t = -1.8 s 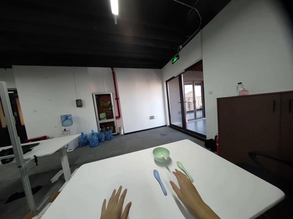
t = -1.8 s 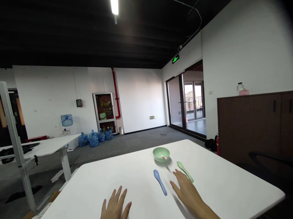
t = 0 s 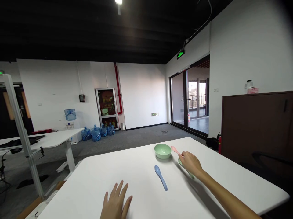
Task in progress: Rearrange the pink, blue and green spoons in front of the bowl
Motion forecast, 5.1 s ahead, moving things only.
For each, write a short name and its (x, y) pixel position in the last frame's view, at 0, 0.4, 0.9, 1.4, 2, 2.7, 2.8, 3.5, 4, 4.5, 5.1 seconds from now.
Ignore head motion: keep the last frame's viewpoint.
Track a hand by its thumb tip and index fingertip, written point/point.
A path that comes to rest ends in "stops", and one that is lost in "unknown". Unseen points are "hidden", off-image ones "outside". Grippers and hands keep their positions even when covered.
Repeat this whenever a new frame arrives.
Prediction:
pink spoon: (177, 152) (189, 162) (190, 165) (191, 165) (194, 167) stops
green spoon: (189, 172) (189, 172) (189, 172) (189, 172) (184, 164) (175, 169) stops
right hand: (181, 155)/(183, 162) (193, 163)/(195, 173) (194, 168)/(194, 174) (197, 168)/(196, 174) (190, 169)/(184, 163) (179, 171)/(179, 176) (179, 171)/(179, 176) (170, 170)/(171, 163) (167, 180)/(167, 167) (166, 182)/(166, 169) (166, 181)/(166, 169)

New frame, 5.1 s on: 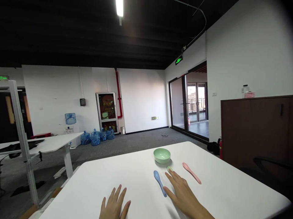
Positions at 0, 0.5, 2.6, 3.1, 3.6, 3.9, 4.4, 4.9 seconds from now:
pink spoon: (192, 173) (186, 166) (160, 177) (162, 180) stops
blue spoon: (160, 183) (160, 183) (160, 183) (160, 183) (157, 177) (174, 167) (184, 170) (183, 170)
right hand: (165, 187)/(165, 174) (186, 164)/(190, 170) (164, 174)/(167, 186) (163, 179)/(162, 178) (163, 179)/(162, 180) (179, 170)/(180, 175) (190, 172)/(189, 175) (189, 173)/(189, 176)

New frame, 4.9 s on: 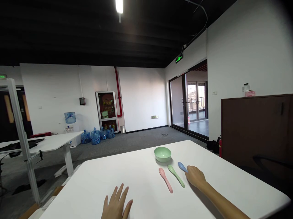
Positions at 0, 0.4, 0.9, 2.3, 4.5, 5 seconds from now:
pink spoon: (166, 180) (166, 180) (166, 180) (166, 180) hidden (164, 157)
right hand: (190, 171)/(189, 174) (190, 172)/(190, 175) (181, 169)/(181, 166) (175, 181)/(172, 170) (164, 157)/(166, 155) (166, 156)/(167, 157)

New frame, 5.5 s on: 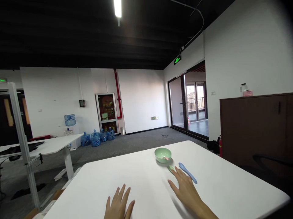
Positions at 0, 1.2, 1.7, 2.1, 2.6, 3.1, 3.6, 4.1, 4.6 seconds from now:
pink spoon: (166, 158) (163, 157) (162, 155) (161, 153) (173, 164) (172, 170) (170, 175) stops
right hand: (170, 181)/(171, 171) (164, 154)/(166, 155) (164, 159)/(165, 155) (163, 153)/(166, 158) (178, 168)/(182, 176) unknown

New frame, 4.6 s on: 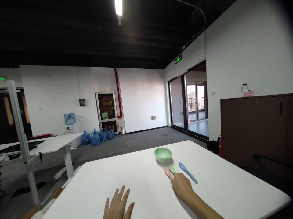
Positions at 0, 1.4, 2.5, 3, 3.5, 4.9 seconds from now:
green spoon: (173, 170) (173, 171) (159, 179) (159, 180) (159, 181) (161, 185)
right hand: (176, 179)/(175, 183) (178, 172)/(179, 179) (162, 182)/(163, 187) (163, 185)/(163, 188) (164, 181)/(166, 187) (173, 183)/(173, 172)

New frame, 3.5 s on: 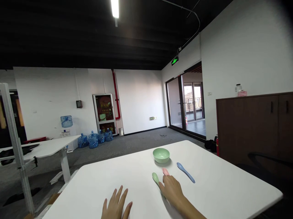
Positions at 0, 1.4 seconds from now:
right hand: (162, 181)/(164, 188) (171, 183)/(171, 172)

